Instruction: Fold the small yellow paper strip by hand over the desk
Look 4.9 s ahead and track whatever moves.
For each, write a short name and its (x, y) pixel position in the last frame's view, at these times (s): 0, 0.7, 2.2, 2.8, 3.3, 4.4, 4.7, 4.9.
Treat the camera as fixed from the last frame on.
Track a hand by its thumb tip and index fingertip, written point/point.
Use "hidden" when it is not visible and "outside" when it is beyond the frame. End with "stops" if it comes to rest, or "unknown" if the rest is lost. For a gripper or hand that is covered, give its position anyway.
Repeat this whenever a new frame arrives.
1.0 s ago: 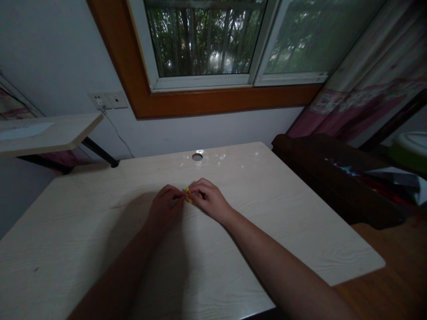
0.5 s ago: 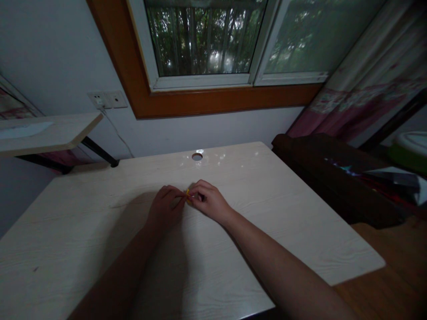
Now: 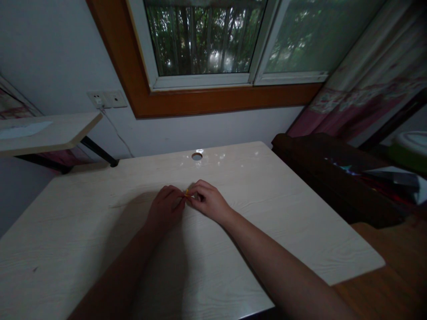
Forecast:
left hand: (184, 198)/(185, 199) (183, 199)/(185, 200) (183, 197)/(182, 193) (184, 198)/(185, 193) (183, 195)/(179, 193) stops

